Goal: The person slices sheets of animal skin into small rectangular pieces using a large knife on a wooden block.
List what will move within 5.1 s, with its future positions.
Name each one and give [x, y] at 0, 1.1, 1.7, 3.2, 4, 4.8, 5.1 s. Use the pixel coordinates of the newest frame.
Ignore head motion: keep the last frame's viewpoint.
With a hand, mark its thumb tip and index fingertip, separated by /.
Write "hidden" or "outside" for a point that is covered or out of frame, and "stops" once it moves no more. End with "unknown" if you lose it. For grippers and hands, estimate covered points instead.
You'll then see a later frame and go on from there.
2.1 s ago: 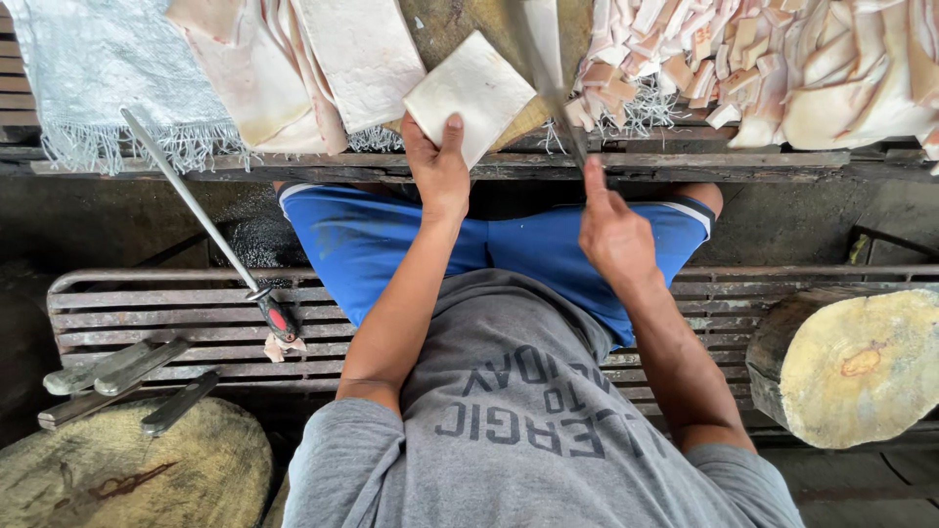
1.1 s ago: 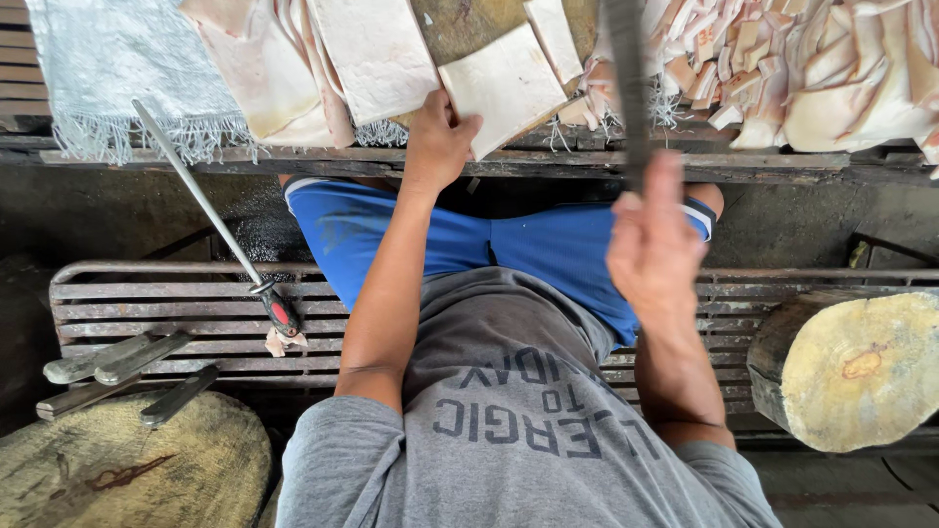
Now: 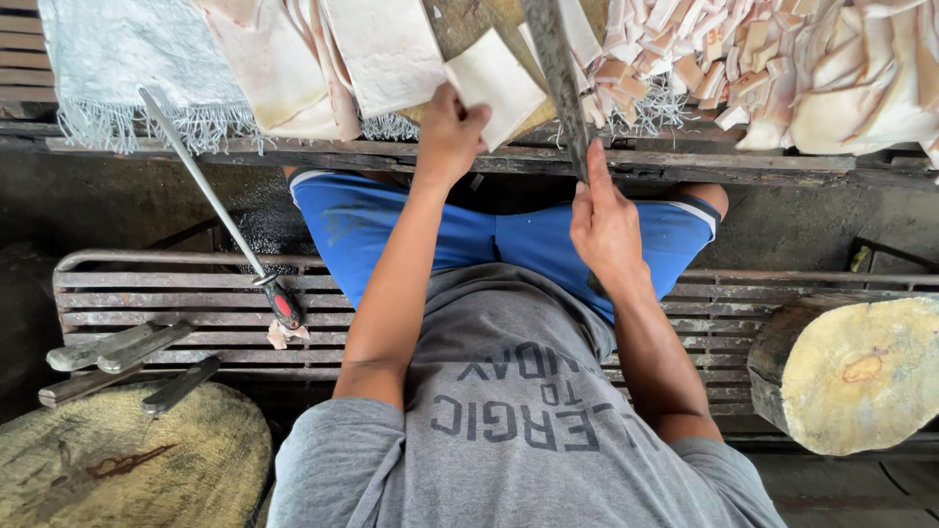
large knife: [560, 81] [520, 103] [635, 115] [565, 48] [576, 73] [611, 77] [575, 70]
squarish white skin sheet: [494, 88] [489, 119] [529, 80] hidden hidden hidden hidden
long white skin sheet: [384, 50] [384, 50] [384, 50] [384, 50] [403, 27] [527, 76] [518, 82]
left hand: [489, 105]/[476, 94] [486, 108]/[443, 52] [534, 102]/[511, 35] unknown
right hand: [581, 189]/[598, 137] [580, 208]/[585, 160] [621, 205]/[654, 151] [564, 152]/[588, 90] [568, 171]/[594, 109] [619, 207]/[644, 158] [605, 201]/[622, 148]

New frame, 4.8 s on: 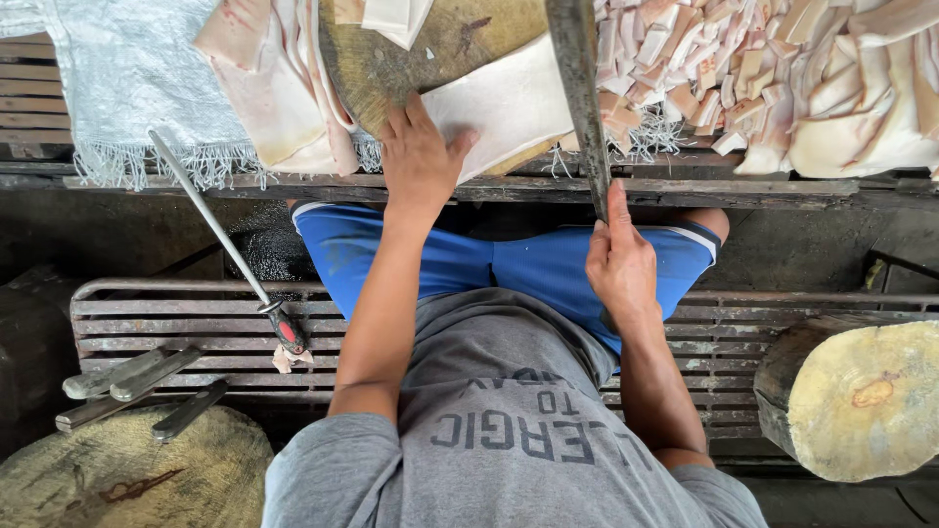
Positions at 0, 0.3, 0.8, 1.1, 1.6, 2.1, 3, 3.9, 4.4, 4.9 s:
large knife: [584, 103] [547, 98] [534, 105] [555, 108] [551, 101] [536, 90] [562, 116] [508, 121] [601, 126] [482, 125]
long white skin sheet: [496, 107] [489, 112] [486, 128] [486, 122] [496, 112] [528, 157] [483, 118] [467, 123] [464, 123] [462, 140]
left hand: [475, 132]/[414, 88] [462, 128]/[421, 102] [456, 135]/[432, 106] [458, 138]/[451, 127] [495, 81]/[477, 62] [528, 161]/[517, 153] [443, 102]/[433, 87] [433, 106]/[417, 96] [431, 107]/[417, 102] [457, 115]/[440, 100]
right hand: [599, 227]/[620, 179] [585, 222]/[596, 171] [580, 224]/[590, 171] [585, 213]/[598, 163] [588, 210]/[592, 156] [564, 154]/[564, 110] [595, 218]/[612, 174] [559, 233]/[561, 186] [605, 236]/[633, 195] [533, 229]/[532, 175]

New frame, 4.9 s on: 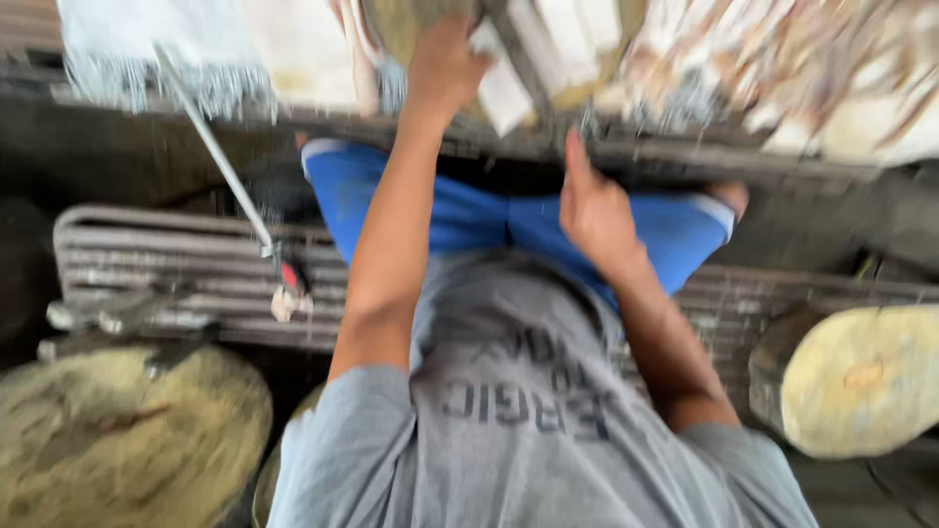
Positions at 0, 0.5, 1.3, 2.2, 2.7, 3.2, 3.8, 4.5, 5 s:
large knife: [524, 66] [546, 59] [651, 93] [641, 69] [650, 63] [640, 81] [659, 81] [623, 73] [612, 77]
long white skin sheet: [500, 81] [491, 96] [550, 62] [577, 48] outside hidden hidden hidden hidden
white skin strip: hidden hidden hidden hidden hidden outside [570, 87] [562, 87] [557, 85]
left hand: [492, 56]/[475, 37] [479, 96]/[471, 83] [545, 59]/[575, 22] [528, 55]/[547, 24] outside outside [544, 91]/[545, 71] [540, 89]/[538, 66] [548, 88]/[546, 64]
right hand: [561, 187]/[571, 127] [570, 141]/[582, 78] [636, 195]/[667, 145] [611, 177]/[643, 128] [615, 171]/[646, 124] [612, 178]/[649, 124] [646, 201]/[683, 153] [645, 205]/[662, 151] [643, 202]/[664, 152]

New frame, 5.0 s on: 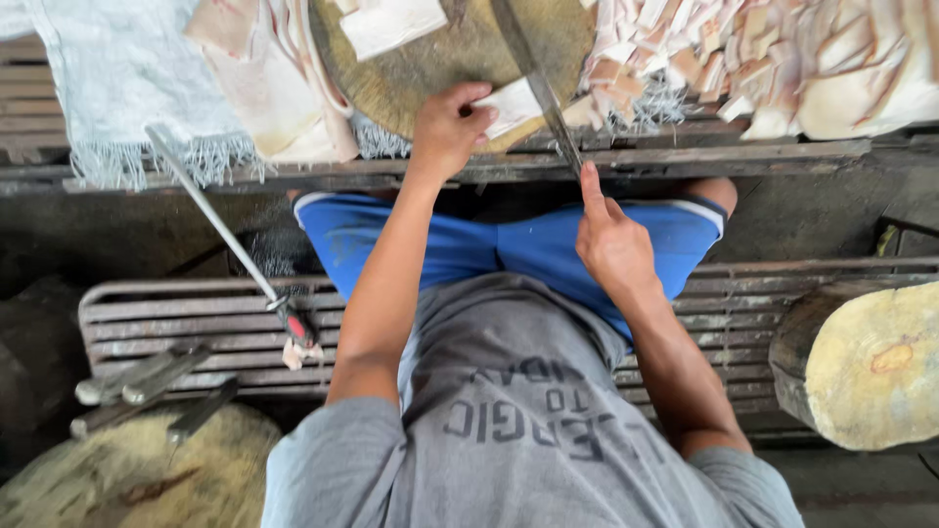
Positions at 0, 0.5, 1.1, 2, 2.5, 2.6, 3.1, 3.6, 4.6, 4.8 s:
large knife: [543, 95] [538, 90] [526, 101] [517, 124] [688, 55] [674, 67] [608, 95] [620, 97] [554, 86] [692, 102]
white skin strip with red stamp: [393, 23] [393, 23] [393, 23] [392, 18] [419, 18] [420, 21] [456, 23] [438, 22] [494, 102] [501, 106]
left hand: [494, 112]/[491, 90] [497, 115]/[486, 95] [497, 108]/[483, 95] [407, 72]/[384, 36] [414, 68]/[384, 25] [420, 72]/[390, 25] [453, 60]/[414, 10] [430, 35]/[414, 28] [475, 114]/[470, 97] [485, 116]/[477, 99]
right hand: [598, 208]/[603, 159] [593, 208]/[606, 160] [589, 216]/[588, 168] [594, 244]/[596, 195] [679, 146]/[707, 93] [666, 164]/[692, 109] [616, 192]/[633, 140] [621, 193]/[641, 143] [602, 215]/[606, 165] [658, 218]/[696, 177]

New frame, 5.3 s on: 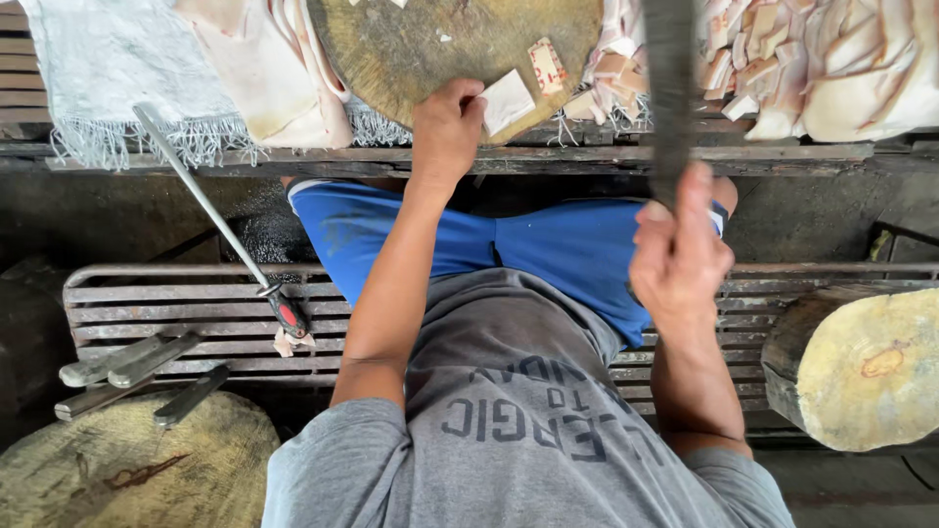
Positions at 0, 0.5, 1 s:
large knife: [672, 95] [628, 91] [594, 94]
right hand: [654, 216]/[692, 174] [639, 225]/[666, 180] [629, 229]/[641, 183]

